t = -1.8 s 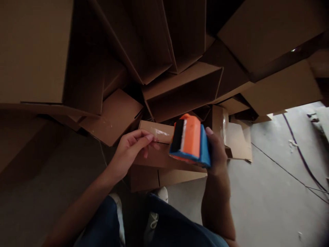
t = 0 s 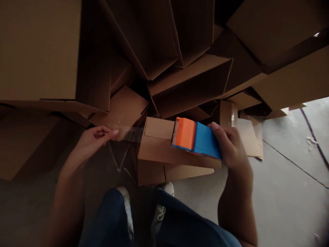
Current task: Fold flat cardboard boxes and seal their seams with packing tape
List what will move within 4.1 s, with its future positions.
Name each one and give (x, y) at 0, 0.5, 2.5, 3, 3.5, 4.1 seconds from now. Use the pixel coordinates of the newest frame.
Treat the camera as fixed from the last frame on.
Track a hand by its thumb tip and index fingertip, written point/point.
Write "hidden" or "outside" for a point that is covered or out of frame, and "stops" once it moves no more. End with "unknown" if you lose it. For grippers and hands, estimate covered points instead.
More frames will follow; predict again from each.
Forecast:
orange and blue tape dispenser: (195, 137) (208, 141) (212, 146) stops
left hand: (120, 131)/(114, 136) (131, 133)/(122, 136) (140, 132)/(125, 137) stops
right hand: (209, 122)/(223, 143) (225, 126)/(226, 146) (227, 132)/(223, 147) (228, 131)/(234, 150) unknown

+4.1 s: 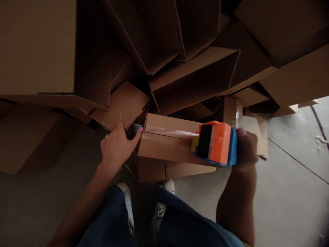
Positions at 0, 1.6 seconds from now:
right hand: (233, 127)/(221, 141) (232, 127)/(235, 146)

